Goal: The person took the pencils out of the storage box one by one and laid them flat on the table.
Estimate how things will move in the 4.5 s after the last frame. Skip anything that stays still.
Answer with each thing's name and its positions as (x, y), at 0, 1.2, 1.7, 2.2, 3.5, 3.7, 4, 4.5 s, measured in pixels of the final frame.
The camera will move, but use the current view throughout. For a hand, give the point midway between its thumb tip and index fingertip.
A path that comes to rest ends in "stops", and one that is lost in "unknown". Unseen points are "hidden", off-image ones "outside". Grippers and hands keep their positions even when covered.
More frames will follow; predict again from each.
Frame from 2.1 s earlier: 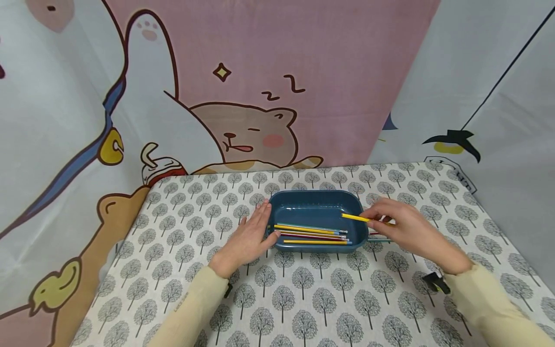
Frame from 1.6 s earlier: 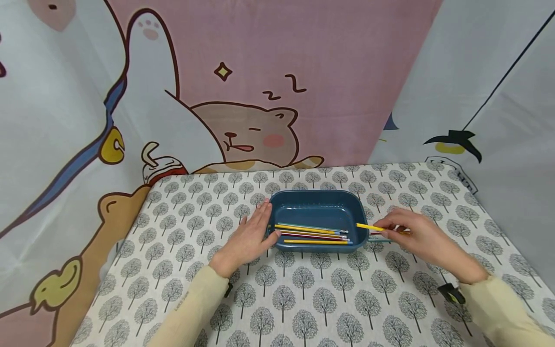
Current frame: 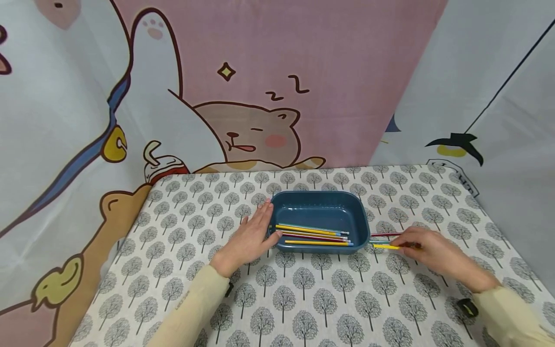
right hand: (404, 249) (399, 251) (399, 251) (399, 251) (372, 215) (356, 212) (336, 212) (315, 213)

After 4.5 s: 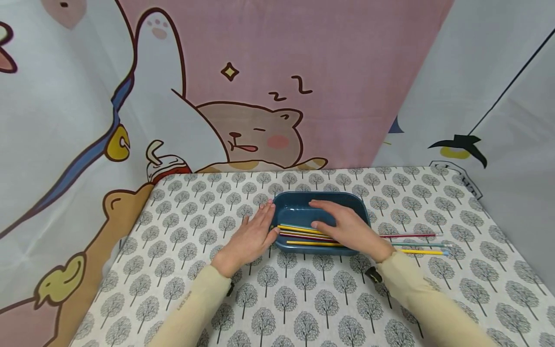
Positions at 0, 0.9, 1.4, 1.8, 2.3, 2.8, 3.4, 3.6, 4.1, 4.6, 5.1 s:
teal pencil: (315, 229) (315, 229) (315, 229) (315, 229) (315, 230) (316, 231) (318, 226) (321, 226) (324, 224) (328, 223) (333, 222)
right hand: (317, 214) (308, 221) (308, 228) (310, 231) (311, 232) (312, 231) (314, 226) (316, 225) (319, 225) (325, 225) (331, 224)

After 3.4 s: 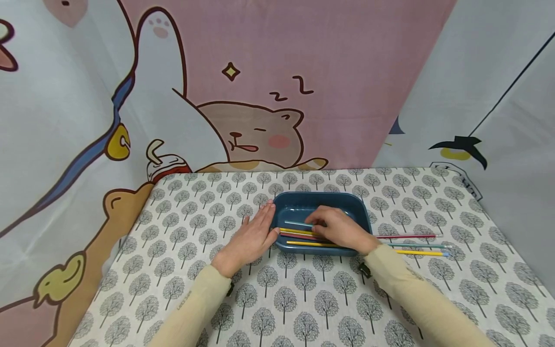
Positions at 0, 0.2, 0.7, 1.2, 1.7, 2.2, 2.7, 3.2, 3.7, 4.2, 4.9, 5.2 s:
teal pencil: (318, 227) (321, 227) (324, 225) (328, 223) (334, 223) (345, 222) (358, 224) (369, 227) (388, 234) (400, 240) (409, 249) (411, 252)
right hand: (315, 226) (316, 225) (319, 225) (325, 225) (332, 224) (343, 223) (357, 224) (369, 228) (386, 236) (399, 241) (409, 251) (411, 255)

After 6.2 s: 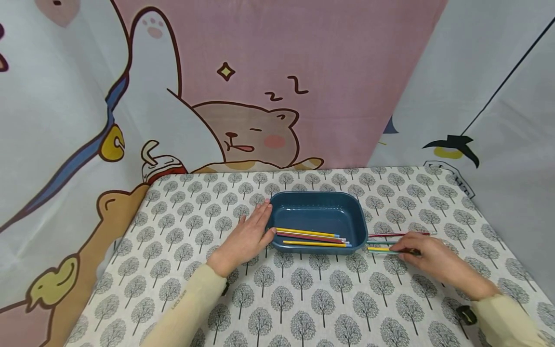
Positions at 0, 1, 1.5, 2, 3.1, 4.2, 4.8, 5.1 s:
right hand: (403, 255) (404, 258) (403, 258) (403, 258) (403, 258) (366, 226) (332, 222) (319, 219)

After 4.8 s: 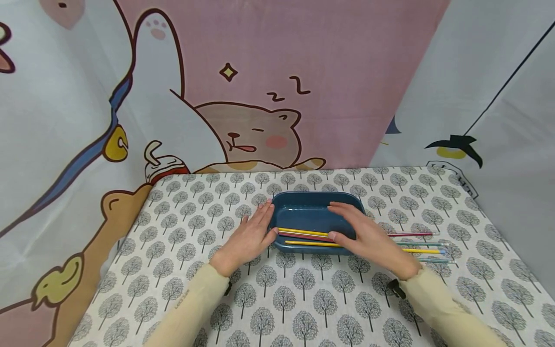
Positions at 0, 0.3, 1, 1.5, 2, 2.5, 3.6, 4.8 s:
yellow pencil: (310, 232) (310, 232) (310, 232) (310, 232) (310, 233) (311, 234) (314, 232) (328, 223)
right hand: (334, 222) (322, 219) (306, 222) (305, 227) (306, 233) (308, 236) (311, 232) (325, 226)

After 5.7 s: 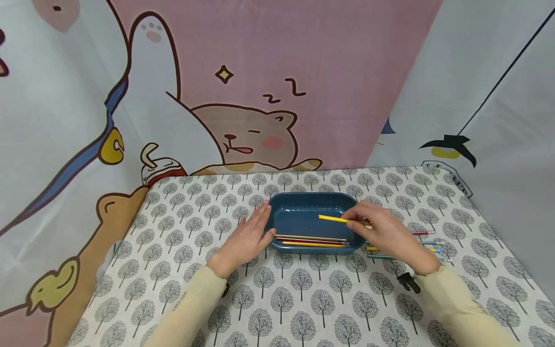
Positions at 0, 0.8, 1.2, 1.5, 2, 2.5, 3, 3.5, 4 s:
yellow pencil: (354, 222) (381, 227) (392, 234) (397, 238) (401, 247) (408, 255) (410, 263) stops
right hand: (351, 223) (378, 228) (388, 236) (393, 240) (398, 248) (404, 258) (405, 265) stops

